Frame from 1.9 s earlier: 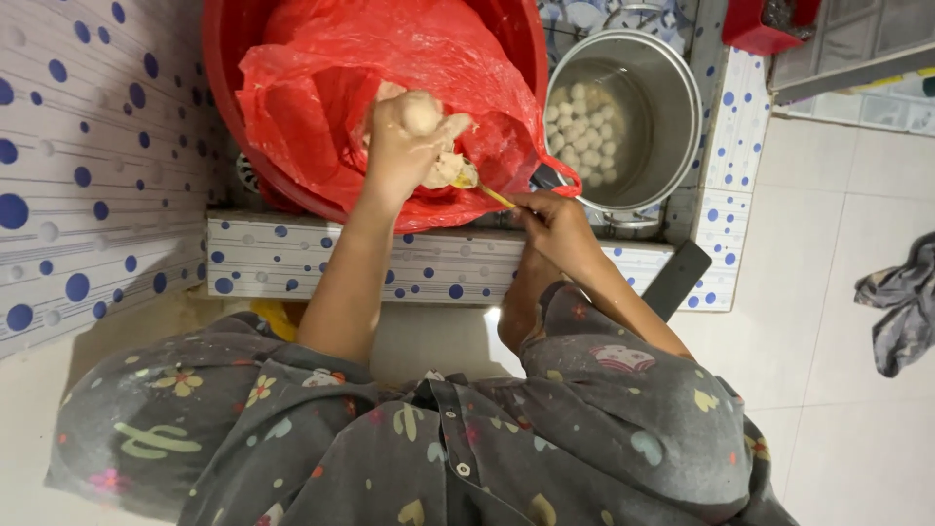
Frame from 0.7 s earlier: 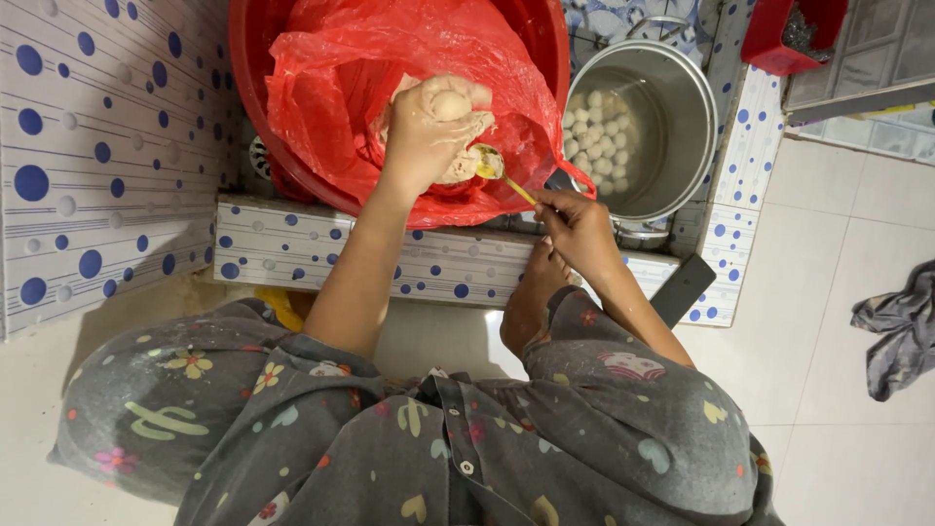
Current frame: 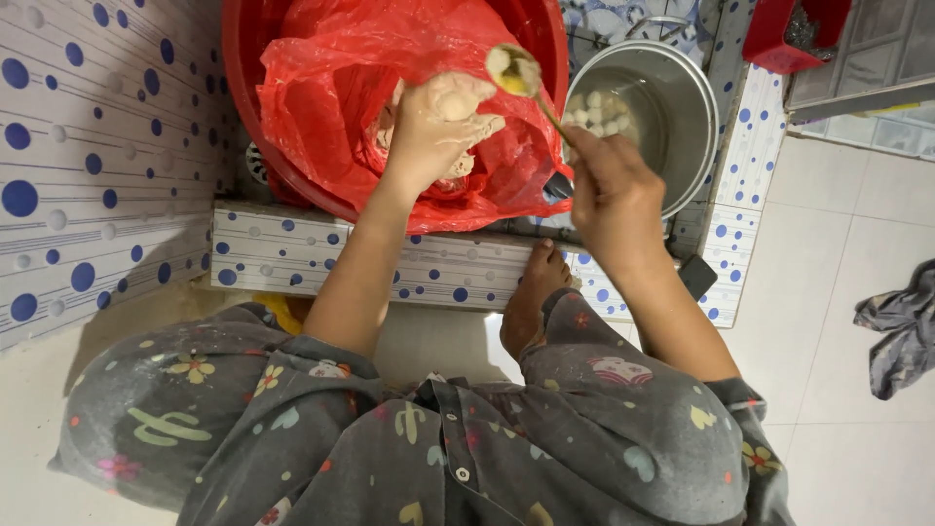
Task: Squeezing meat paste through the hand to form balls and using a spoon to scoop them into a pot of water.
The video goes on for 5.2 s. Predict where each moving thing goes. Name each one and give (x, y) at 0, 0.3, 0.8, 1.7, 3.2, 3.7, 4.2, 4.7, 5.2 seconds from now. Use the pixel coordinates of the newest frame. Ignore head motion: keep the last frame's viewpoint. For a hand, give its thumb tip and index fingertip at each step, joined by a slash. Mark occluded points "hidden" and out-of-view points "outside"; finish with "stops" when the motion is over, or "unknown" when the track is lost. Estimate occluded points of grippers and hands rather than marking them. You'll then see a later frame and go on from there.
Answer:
gold spoon: (544, 107) (508, 107) (504, 141) (603, 166) (645, 139) (638, 137) (635, 134) (628, 107) (522, 108)
handful of meat paste: (453, 129) (456, 149) (450, 139) (415, 121) (447, 139) (444, 133) (450, 134) (454, 125) (462, 150)
pale meatball: (453, 104) (452, 104) (480, 119) hidden hidden hidden hidden hidden hidden
left hand: (504, 123)/(486, 98) (494, 123)/(464, 102) (468, 119)/(472, 126) (418, 161)/(409, 140) (454, 67)/(462, 132) (484, 112)/(452, 124) (487, 121)/(480, 97) (469, 103)/(464, 125) (483, 133)/(477, 114)
right hand: (581, 155)/(568, 128) (560, 159)/(542, 130) (538, 173)/(529, 163) (619, 176)/(609, 168) (665, 165)/(653, 149) (655, 168)/(646, 150) (651, 166)/(643, 149) (640, 148)/(637, 131) (576, 164)/(556, 133)

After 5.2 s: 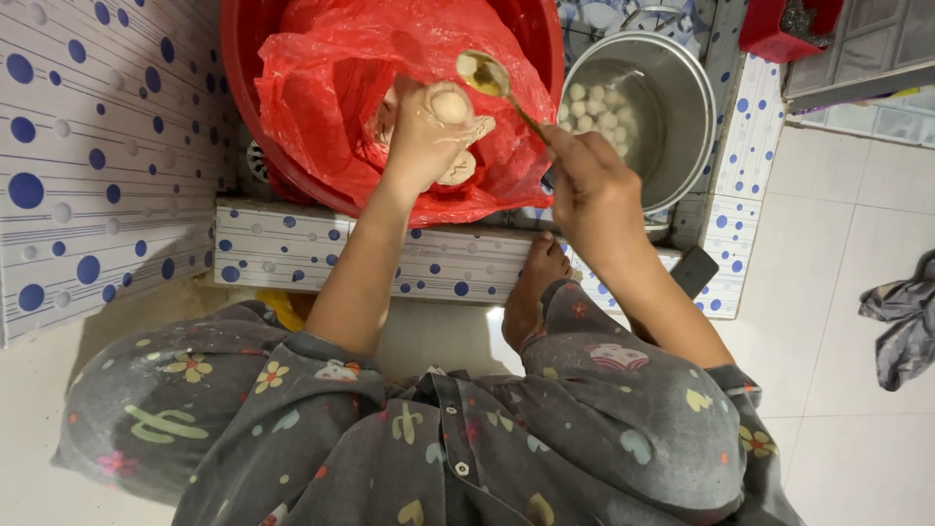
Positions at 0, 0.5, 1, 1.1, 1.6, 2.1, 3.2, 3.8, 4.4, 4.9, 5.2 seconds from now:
gold spoon: (513, 102) (490, 149) (618, 135) (613, 144) (546, 154) (524, 176) (503, 194) (507, 188) (510, 185) (514, 183) (547, 145)
handful of meat paste: (456, 146) (439, 134) (444, 115) (446, 115) (456, 134) (475, 127) (454, 129) (450, 130) stops
pale meatball: (449, 105) (459, 127) (601, 105) (598, 124) hidden hidden hidden hidden hidden hidden hidden
left hand: (477, 129)/(469, 110) (462, 131)/(471, 126) (461, 122)/(439, 133) (463, 120)/(437, 133) (487, 101)/(435, 118) (526, 161)/(511, 120) (484, 119)/(481, 97) (477, 79)/(467, 118) (486, 99)/(469, 107) (487, 117)/(455, 132) (474, 82)/(468, 128)
right hand: (567, 156)/(546, 126) (522, 180)/(511, 163) (632, 154)/(627, 144) (633, 169)/(616, 158) (580, 190)/(570, 183) (543, 188)/(532, 175) (541, 216)/(523, 202) (541, 213)/(528, 198) (544, 211)/(531, 197) (544, 210)/(533, 194) (574, 182)/(564, 160)

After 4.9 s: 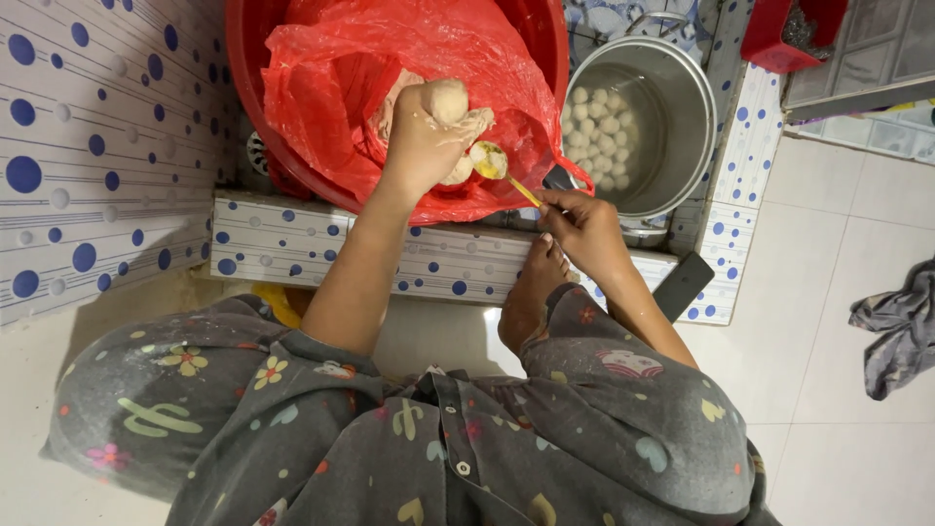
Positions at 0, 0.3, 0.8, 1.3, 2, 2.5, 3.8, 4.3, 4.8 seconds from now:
gold spoon: (516, 183) (550, 145) (522, 107) (500, 150) (617, 150) (507, 189) (507, 189) (513, 182) (514, 182)
handful of meat paste: (453, 131) (450, 126) (463, 153) (446, 134) (455, 116) (464, 133) (451, 123) (452, 134) (459, 129)
pale meatball: (447, 101) (453, 104) (462, 109) (469, 125) hidden hidden hidden hidden hidden
left hand: (492, 115)/(459, 128) (480, 79)/(473, 126) (506, 132)/(487, 116) (470, 135)/(466, 128) (474, 121)/(455, 135) (504, 110)/(467, 124) (492, 96)/(464, 90) (464, 127)/(469, 119) (498, 122)/(492, 106)
right hand: (545, 210)/(535, 194) (576, 183)/(567, 161) (576, 169)/(558, 134) (533, 183)/(518, 163) (629, 172)/(621, 163) (543, 211)/(524, 194) (539, 216)/(526, 201) (544, 210)/(531, 197) (543, 210)/(534, 194)

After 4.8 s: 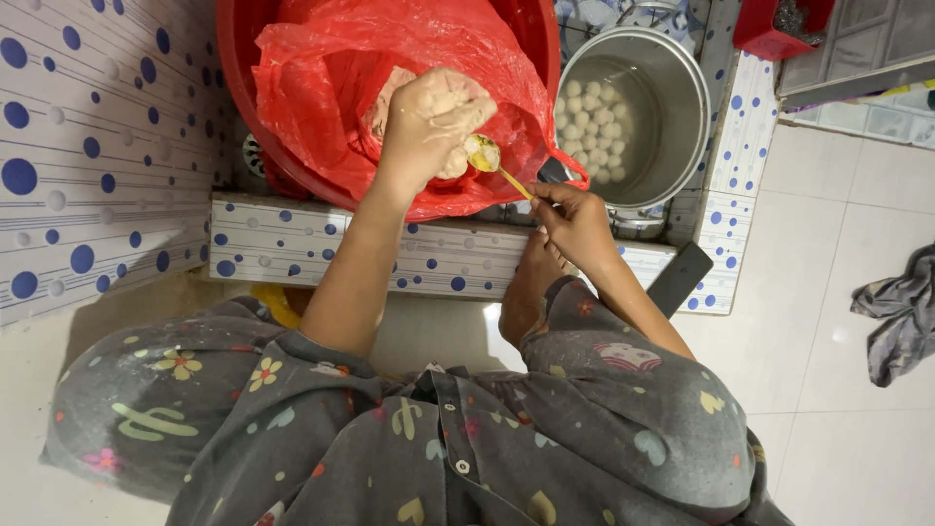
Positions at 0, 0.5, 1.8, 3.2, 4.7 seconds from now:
gold spoon: (507, 175) (509, 176) (529, 107) (624, 122) (505, 172)
handful of meat paste: (449, 123) (452, 123) (454, 150) (446, 125) (425, 101)
left hand: (488, 114)/(481, 98) (483, 91)/(475, 110) (496, 130)/(477, 119) (477, 124)/(451, 135) (433, 79)/(441, 102)
right hand: (536, 202)/(527, 187) (540, 204)/(528, 187) (571, 156)/(557, 126) (634, 150)/(628, 137) (533, 200)/(524, 185)

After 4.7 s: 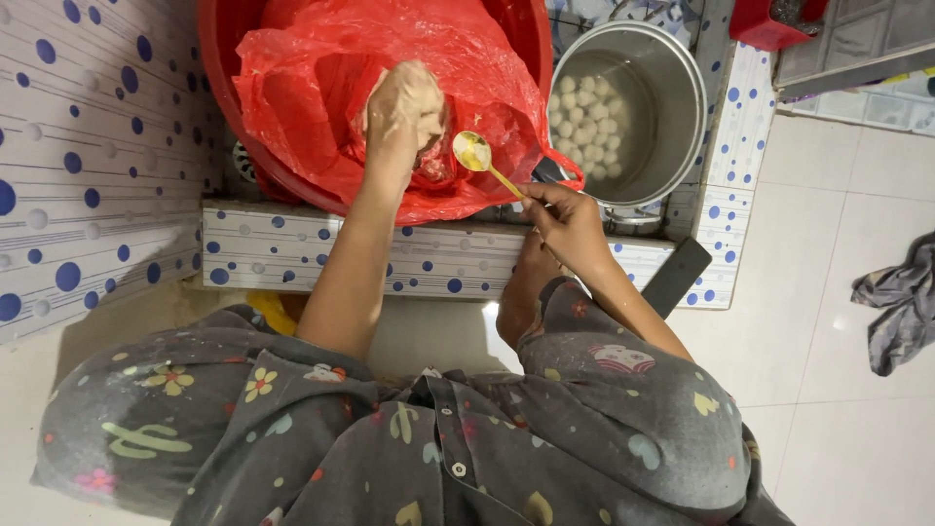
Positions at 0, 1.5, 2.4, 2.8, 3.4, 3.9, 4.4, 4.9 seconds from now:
gold spoon: (497, 174) (508, 168) (489, 143) (538, 139) (608, 130) (490, 188) (502, 200) (482, 204)
handful of meat paste: (412, 105) (445, 119) (448, 160) (438, 134) (437, 118) (456, 126) (421, 111) (445, 120)
pale meatball: hidden hidden (447, 121) (516, 106) hidden hidden hidden hidden
left hand: (420, 83)/(429, 105) (479, 117)/(463, 117) (480, 142)/(477, 128) (455, 139)/(452, 138) (460, 124)/(440, 141) (465, 122)/(480, 113) (446, 91)/(443, 84) (484, 108)/(467, 112)
right hand: (526, 202)/(517, 187) (533, 195)/(525, 183) (532, 181)/(519, 156) (562, 168)/(557, 157) (624, 151)/(615, 142) (524, 203)/(514, 193) (539, 220)/(524, 207) (516, 223)/(499, 214)

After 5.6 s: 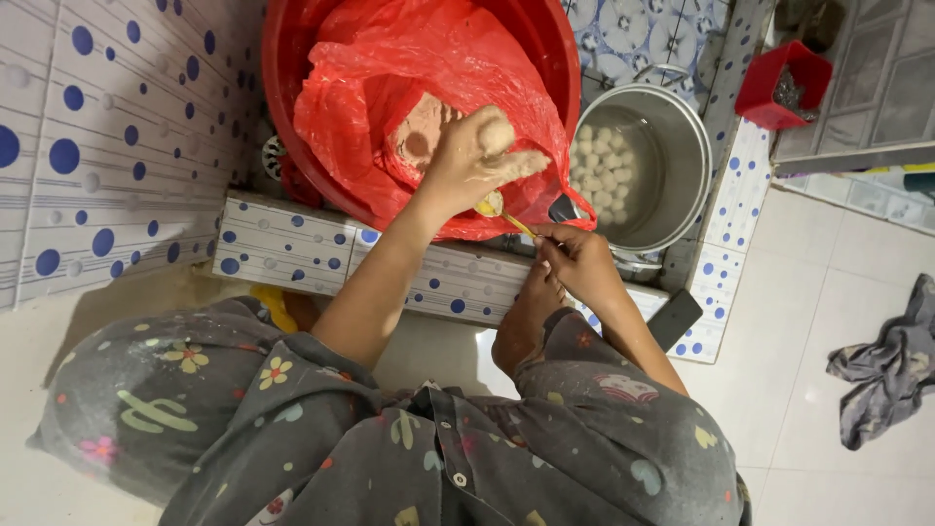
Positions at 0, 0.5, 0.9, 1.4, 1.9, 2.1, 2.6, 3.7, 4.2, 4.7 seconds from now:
gold spoon: (513, 221) (515, 218) (536, 206) (556, 148) (520, 183) (549, 172) (605, 183) (618, 184) (602, 203) (619, 191)
handful of meat paste: (494, 146) (492, 147) (494, 150) (504, 164) (470, 158) (454, 144) (446, 133) (457, 137) (475, 135) (462, 119)
pale meatball: hidden hidden hidden (495, 146) (493, 160) (530, 150) hidden hidden hidden hidden
left hand: (535, 164)/(510, 154) (516, 160)/(504, 162) (530, 150)/(524, 155) (528, 166)/(513, 157) (493, 167)/(484, 145) (469, 161)/(468, 157) (452, 150)/(447, 130) (474, 163)/(467, 141) (513, 163)/(479, 163) (478, 105)/(479, 101)
right hand: (536, 245)/(528, 232) (538, 243)/(528, 228) (557, 230)/(548, 219) (594, 198)/(581, 177) (543, 212)/(533, 199) (571, 209)/(564, 194) (620, 204)/(613, 196) (633, 210)/(626, 201) (621, 222)/(612, 215) (638, 218)/(624, 208)

